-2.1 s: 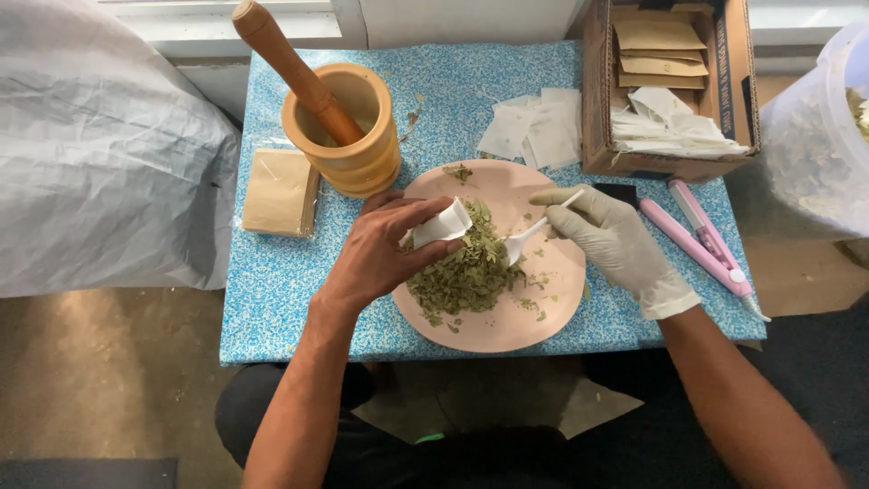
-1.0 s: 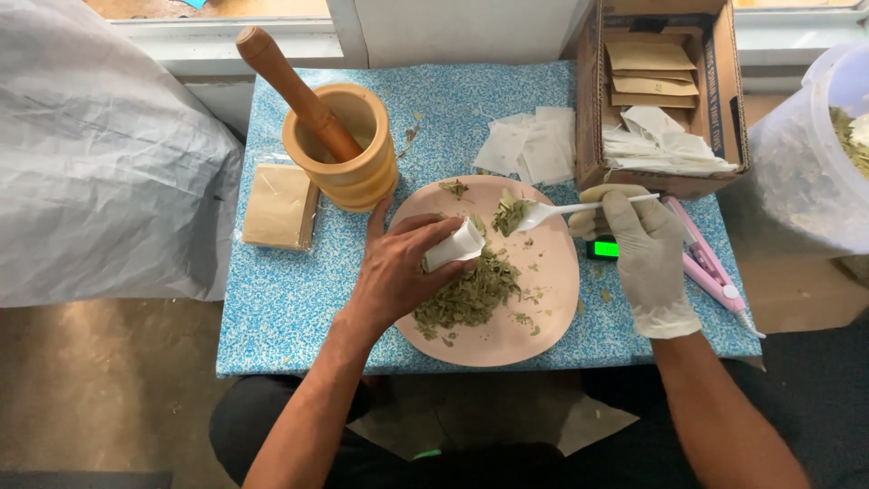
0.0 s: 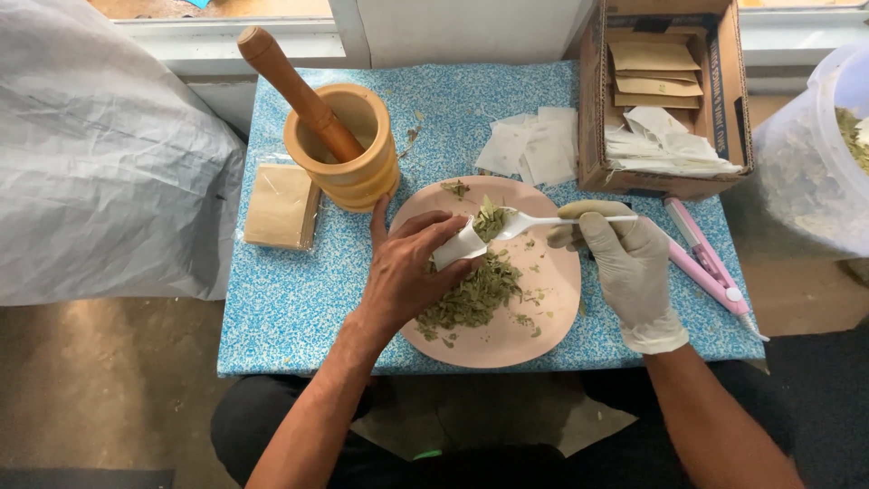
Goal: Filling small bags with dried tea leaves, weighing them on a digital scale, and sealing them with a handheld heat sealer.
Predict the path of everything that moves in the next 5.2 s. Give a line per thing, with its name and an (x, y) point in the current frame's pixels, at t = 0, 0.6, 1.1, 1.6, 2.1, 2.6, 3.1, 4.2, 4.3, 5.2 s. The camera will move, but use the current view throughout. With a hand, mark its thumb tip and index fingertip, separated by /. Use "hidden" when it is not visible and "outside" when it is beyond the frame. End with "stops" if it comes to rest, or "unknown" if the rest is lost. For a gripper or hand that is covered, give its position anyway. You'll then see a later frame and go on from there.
white plastic spoon: (549, 221) (535, 242) (536, 243) (541, 241) (559, 231) (538, 246) (548, 226) (544, 246) (540, 248) (560, 269)
right hand: (576, 215)/(561, 213) (546, 245)/(540, 231) (552, 257)/(543, 239) (559, 251)/(551, 236) (583, 239)/(572, 226) (550, 251)/(544, 238) (558, 241)/(555, 223) (560, 250)/(550, 237) (553, 253)/(545, 239) (575, 235)/(567, 256)

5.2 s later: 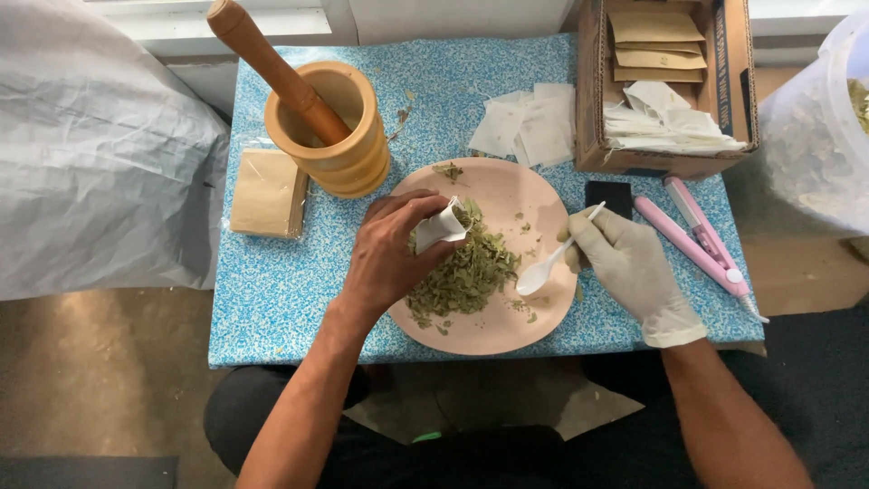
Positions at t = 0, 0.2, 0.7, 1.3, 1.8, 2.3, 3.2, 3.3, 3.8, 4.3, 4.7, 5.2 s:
white plastic spoon: (557, 253) (542, 253) (542, 239) (566, 216) (571, 207) (578, 201) (518, 199) (518, 205) (537, 209) (520, 220) (525, 217) (549, 194)
right hand: (572, 217)/(563, 240) (560, 223)/(550, 241) (562, 211)/(548, 226) (601, 190)/(576, 201) (613, 179)/(588, 191) (631, 172)/(599, 187) (549, 183)/(531, 185) (547, 196)/(532, 189) (577, 209)/(552, 196) (545, 220)/(532, 208) (548, 219)/(535, 207) (574, 188)/(563, 181)

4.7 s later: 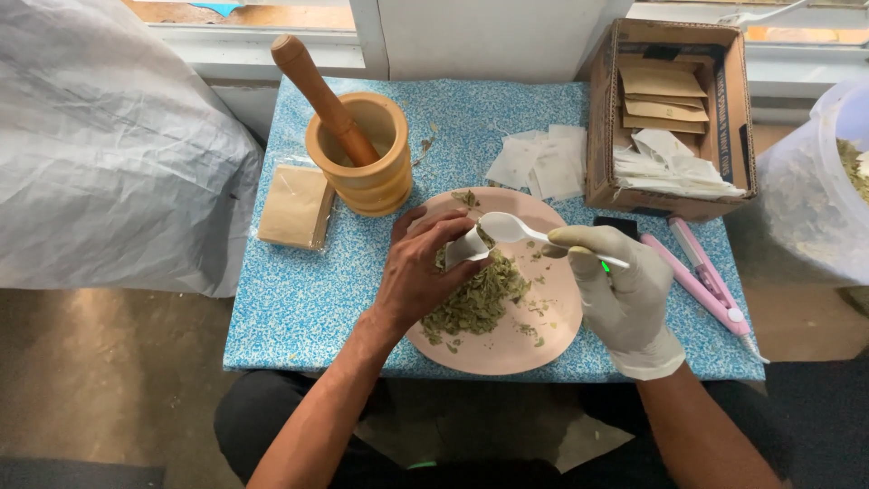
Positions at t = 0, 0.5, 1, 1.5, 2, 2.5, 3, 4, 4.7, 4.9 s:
small white tea bag: (467, 247) (464, 241) (455, 242) (467, 253) (491, 283) (490, 279) (489, 270) (506, 254) (514, 248) (518, 249)
white plastic spoon: (545, 238) (565, 221) (533, 252) (529, 268) stops
left hand: (487, 261)/(473, 222) (486, 258)/(468, 219) (474, 258)/(459, 216) (483, 267)/(472, 229) (501, 294)/(508, 257) (502, 292)/(504, 253) (504, 285)/(497, 242) (490, 257)/(495, 237) (479, 246)/(483, 240) (470, 239)/(474, 234)
right hand: (563, 243)/(551, 231) (587, 219)/(576, 212) (557, 285)/(542, 262) (548, 289)/(546, 268) (515, 269)/(504, 246) (517, 269)/(510, 257) (526, 269)/(525, 246) (533, 255)/(535, 245) (541, 247)/(539, 236) (545, 248)/(545, 239)

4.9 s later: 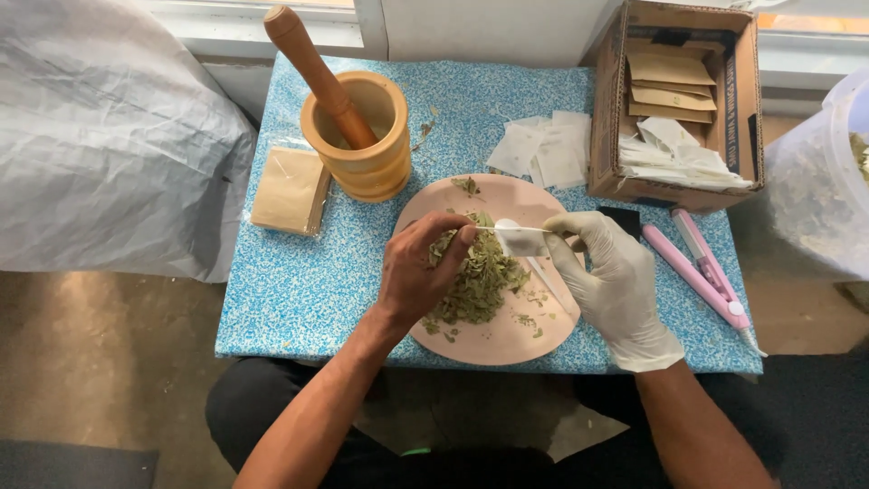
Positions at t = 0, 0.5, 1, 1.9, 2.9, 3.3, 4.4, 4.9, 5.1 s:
small white tea bag: (520, 239) (521, 236) (504, 245) (498, 240) (502, 234) (555, 212) (615, 221) stops
left hand: (471, 228)/(475, 222) (489, 242)/(493, 207) (491, 247)/(500, 237) (482, 239)/(481, 229) (489, 248)/(485, 248) (486, 238)/(489, 215) (439, 208)/(447, 197) (433, 204)/(448, 201) (430, 201)/(443, 199)
right hand: (548, 238)/(549, 228) (548, 229)/(552, 216) (516, 245)/(513, 230) (503, 259)/(516, 245) (506, 262)/(516, 245) (566, 234)/(572, 228) (735, 177)/(718, 201) (716, 156)/(689, 154) (713, 163)/(686, 159)

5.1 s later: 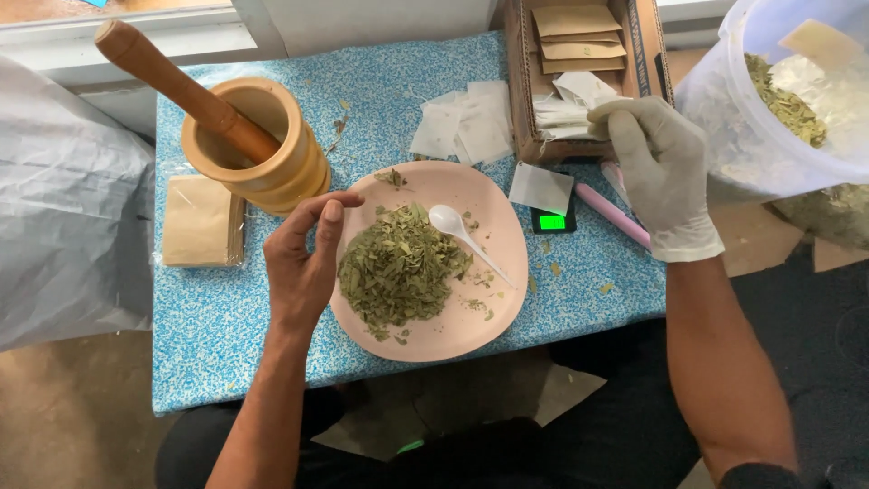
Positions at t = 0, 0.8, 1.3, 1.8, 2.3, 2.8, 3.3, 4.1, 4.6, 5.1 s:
small white tea bag: (540, 189) (540, 189) (538, 188) (539, 189) (542, 190) (544, 191) (540, 190) (539, 176) (448, 223) (432, 247)
left hand: (338, 208)/(357, 201) (338, 205)/(356, 200) (332, 202)/(355, 195) (335, 203)/(358, 196) (338, 202)/(358, 197) (338, 204)/(357, 195) (335, 202)/(354, 195) (349, 206)/(368, 199) (427, 253)/(419, 213) (418, 247)/(413, 253)
right hand: (618, 114)/(594, 114) (601, 140)/(589, 142) (555, 195)/(549, 182) (549, 203)/(548, 182) (561, 194)/(553, 184) (576, 181)/(572, 167) (532, 224)/(529, 180) (548, 168)/(550, 156) (465, 224)/(470, 205) (452, 253)/(453, 221)

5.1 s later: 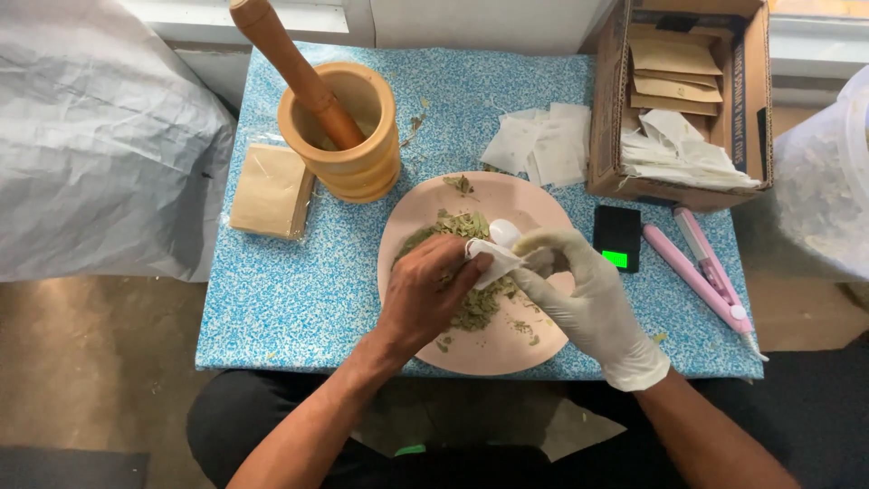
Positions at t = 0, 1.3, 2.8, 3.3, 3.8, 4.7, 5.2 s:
small white tea bag: (494, 262) (485, 286) (433, 234) (430, 232) (432, 237) (439, 242) (445, 247)
white plastic spoon: (524, 262) (524, 262) (546, 238) (552, 318) (529, 293) (559, 274) (554, 269)
left hand: (481, 259)/(474, 264) (482, 270)/(505, 264) (444, 258)/(453, 206) (437, 255)/(439, 204) (440, 262)/(449, 208) (443, 266)/(454, 212) (437, 270)/(460, 221)
right hand: (514, 272)/(522, 240) (506, 298)/(491, 276) (563, 261)/(551, 234) (559, 325)/(555, 317) (534, 310)/(529, 285) (543, 295)/(570, 281) (567, 272)/(556, 270)

